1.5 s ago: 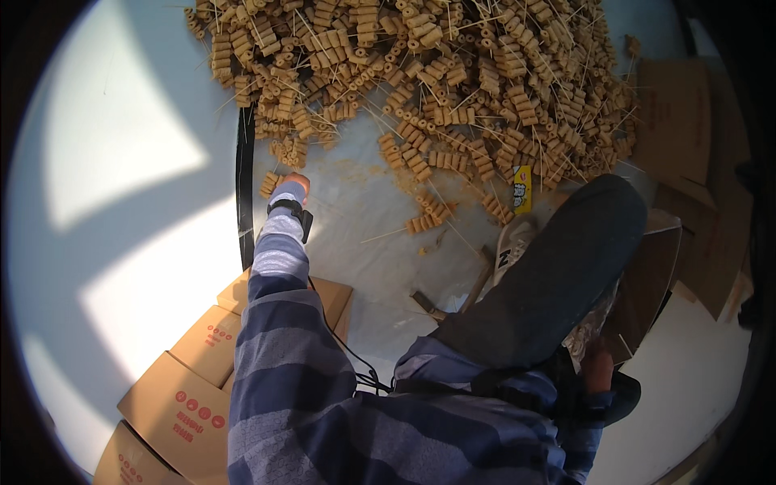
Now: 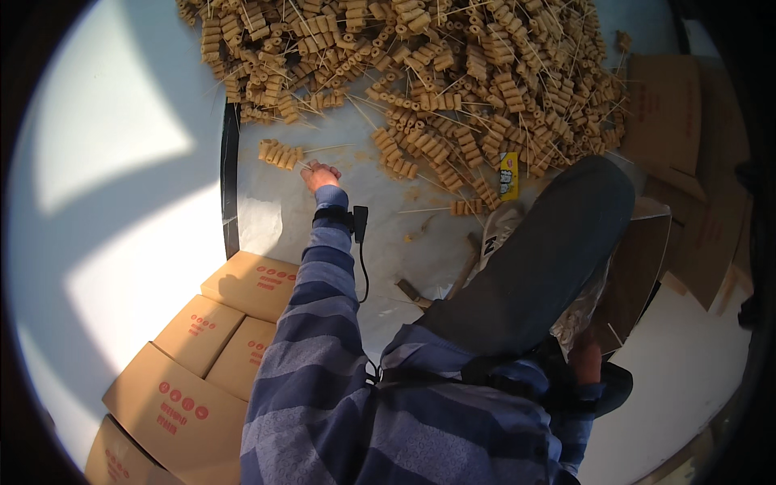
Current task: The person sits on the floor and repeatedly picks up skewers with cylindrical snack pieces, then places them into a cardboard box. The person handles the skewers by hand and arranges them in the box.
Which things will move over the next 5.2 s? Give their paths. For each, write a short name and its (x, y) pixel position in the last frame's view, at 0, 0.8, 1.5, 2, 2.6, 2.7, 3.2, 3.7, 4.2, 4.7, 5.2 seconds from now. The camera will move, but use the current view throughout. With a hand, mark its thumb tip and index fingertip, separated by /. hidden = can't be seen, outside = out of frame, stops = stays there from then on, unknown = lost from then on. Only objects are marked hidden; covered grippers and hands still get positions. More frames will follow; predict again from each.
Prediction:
bunch of snack skewers: (281, 154) (323, 142) (648, 350) (656, 336) (645, 332) (644, 330) (638, 348) (639, 382) (633, 382) (630, 373) (629, 369)
left hand: (310, 159)/(315, 162) (341, 173)/(352, 176) (572, 393)/(557, 402) (449, 189)/(440, 199) (457, 181)/(455, 190) (464, 173)/(461, 185) (606, 379)/(601, 372) (679, 365)/(678, 331) (657, 360)/(666, 355) (650, 364)/(658, 343) (643, 368)/(660, 330)
right hand: (577, 340)/(582, 329) (577, 339)/(579, 337) (602, 368)/(579, 350) (631, 342)/(614, 333) (615, 344)/(599, 335) (615, 340)/(599, 331) (613, 378)/(592, 370) (610, 399)/(586, 381) (605, 402)/(580, 386) (600, 397)/(576, 375) (597, 393)/(566, 395)

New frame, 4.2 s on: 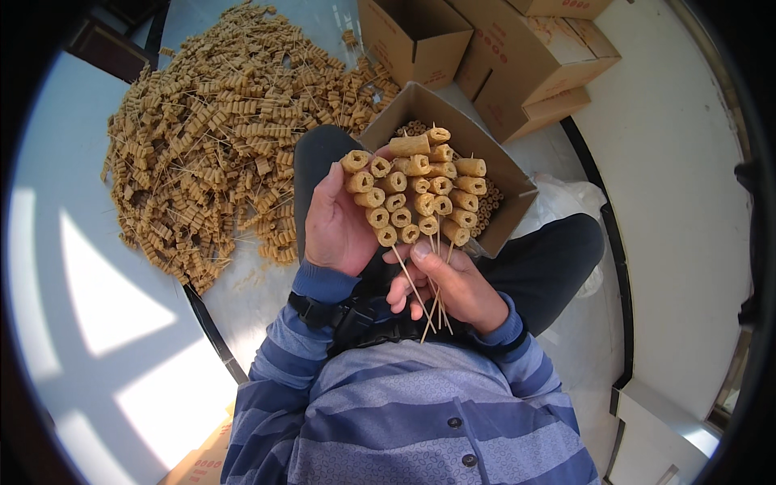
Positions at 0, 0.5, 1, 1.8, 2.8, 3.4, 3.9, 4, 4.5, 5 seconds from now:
bunch of snack skewers: (416, 196) (413, 196) (405, 196) (377, 219) (401, 200) (411, 196) (399, 189) (401, 187) (401, 162) (413, 167)
left hand: (332, 166)/(374, 147) (353, 172)/(391, 151) (349, 182)/(384, 146) (326, 189)/(380, 154) (344, 178)/(403, 153) (360, 159)/(435, 145) (354, 156)/(411, 146) (355, 154)/(413, 140) (357, 146)/(402, 137) (378, 170)/(397, 150)
right hand: (423, 241)/(387, 258) (416, 244)/(388, 256) (415, 245)/(411, 279) (438, 237)/(415, 253) (430, 231)/(416, 277) (435, 239)/(411, 284) (444, 224)/(441, 210) (456, 221)/(486, 170) (374, 211)/(446, 151) (404, 210)/(449, 162)

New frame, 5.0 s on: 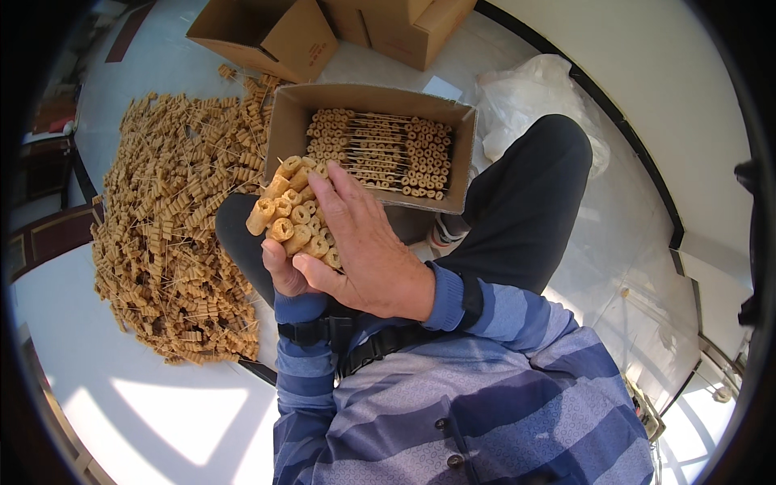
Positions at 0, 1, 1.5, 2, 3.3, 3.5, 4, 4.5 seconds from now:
bunch of snack skewers: (295, 209) (383, 172) (384, 179) (383, 181) (380, 187) (382, 181) (381, 162) hidden
left hand: (259, 246)/(286, 186) (366, 191)/(390, 144) (369, 197)/(391, 152) (367, 193)/(379, 150) (364, 178)/(389, 159) (366, 175)/(389, 152) (190, 297)/(189, 292) (317, 267)/(334, 270)
right hand: (307, 264)/(324, 178) (515, 114)/(482, 105) (467, 136)/(453, 110) (454, 152)/(445, 127) (396, 189)/(404, 188) (402, 184)/(410, 181) (427, 141)/(431, 147) (383, 180)/(397, 181)

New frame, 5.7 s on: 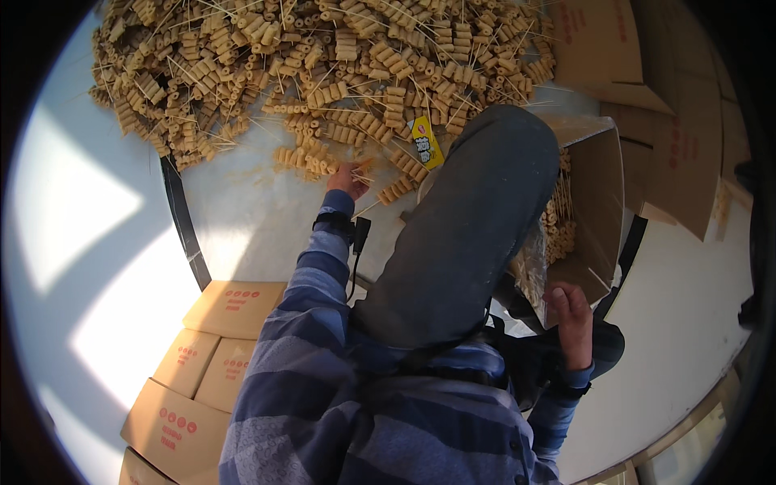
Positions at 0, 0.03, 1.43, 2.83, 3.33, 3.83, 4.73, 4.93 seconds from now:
bunch of snack skewers: (308, 161) (307, 159) (680, 367) (623, 277) (625, 448) (623, 478) (614, 465) (632, 464)
left hand: (343, 158)/(354, 163) (344, 161)/(354, 164) (327, 162)/(326, 159) (343, 123)/(346, 128) (491, 288)/(487, 284) (557, 346)/(568, 279) (562, 269)/(596, 233) (577, 308)/(609, 258)
right hand: (558, 291)/(554, 290) (559, 291)/(555, 289) (664, 286)/(651, 273) (579, 290)/(556, 285) (543, 303)/(510, 293) (549, 362)/(524, 356) (553, 377)/(521, 356) (583, 369)/(545, 356)

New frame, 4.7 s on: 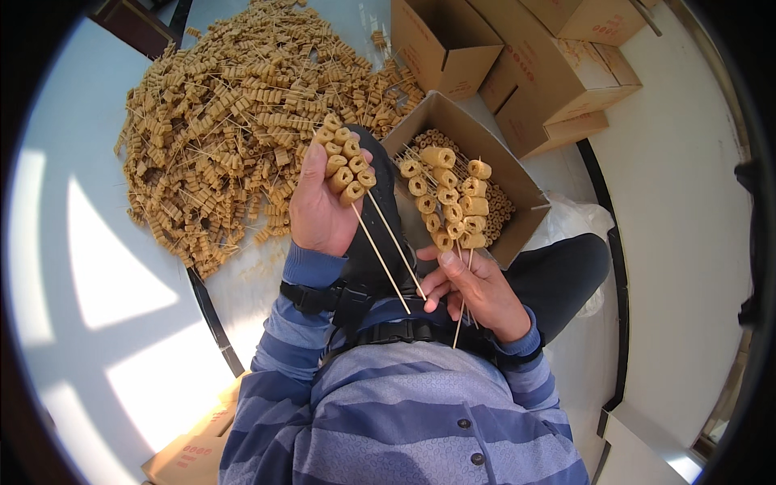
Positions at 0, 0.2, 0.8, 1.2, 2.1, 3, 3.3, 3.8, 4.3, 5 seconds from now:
bunch of snack skewers: (446, 200) (448, 177) (406, 193) (382, 187) (404, 191) (418, 172) (436, 165) (502, 187) (489, 190) (473, 179)
left hand: (308, 149)/(339, 132) (329, 156)/(360, 135) (351, 173)/(411, 155) (340, 170)/(394, 151) (367, 171)/(421, 154) (381, 181)/(406, 158) (408, 173)/(416, 147) (472, 194)/(516, 164) (464, 188)/(500, 181) (457, 188)/(475, 166)
right hand: (448, 251)/(423, 260) (464, 225)/(427, 240) (429, 239)/(402, 270) (456, 219)/(435, 241) (429, 232)/(442, 233) (400, 223)/(438, 169) (420, 221)/(451, 173) (435, 253)/(447, 235) (432, 257)/(441, 249) (440, 256)/(440, 250)

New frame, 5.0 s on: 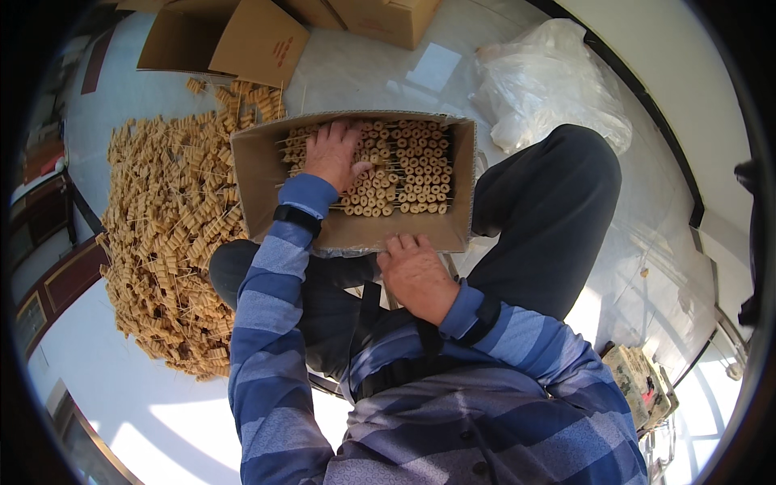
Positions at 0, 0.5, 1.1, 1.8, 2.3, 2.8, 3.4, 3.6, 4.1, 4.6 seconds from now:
bunch of snack skewers: (369, 143) (367, 139) (307, 195) hidden hidden hidden hidden hidden hidden hidden
bunch of snack skewers: hidden hidden hidden (264, 344) (264, 344) (265, 338) (266, 339) (256, 348) (229, 345) (170, 455)
left hand: (365, 162)/(360, 123) (365, 159)/(365, 152) (211, 302)/(205, 287) (290, 312)/(294, 310) (285, 323)/(295, 320) (282, 327)/(289, 321) (291, 325)/(295, 319) (289, 320)/(295, 313) (286, 298)/(291, 291) (247, 377)/(260, 374)
right hand: (393, 271)/(391, 260) (390, 274)/(392, 260) (380, 260)/(369, 239) (307, 341)/(307, 328) (319, 306)/(324, 297) (328, 296)/(333, 292) (327, 289)/(331, 284) (328, 293)/(329, 285) (341, 330)/(342, 316) (280, 376)/(272, 356)

